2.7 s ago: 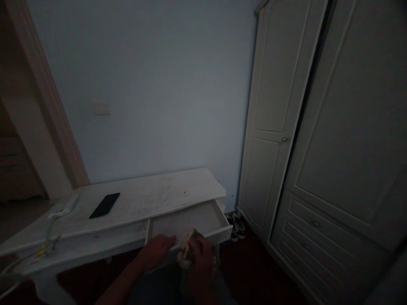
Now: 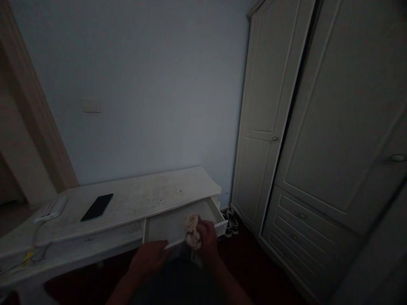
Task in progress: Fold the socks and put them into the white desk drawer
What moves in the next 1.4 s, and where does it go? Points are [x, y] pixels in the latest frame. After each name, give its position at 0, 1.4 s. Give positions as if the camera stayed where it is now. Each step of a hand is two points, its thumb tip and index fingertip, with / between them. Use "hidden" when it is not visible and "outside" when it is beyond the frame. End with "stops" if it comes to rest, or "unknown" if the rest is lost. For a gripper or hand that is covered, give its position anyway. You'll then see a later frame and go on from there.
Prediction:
beige patterned cloth: [194, 233] [202, 241]
white desk drawer: [182, 226] [182, 240]
left hand: [170, 248]/[170, 245] [163, 289]/[169, 279]
right hand: [196, 232]/[196, 227] [184, 263]/[179, 257]

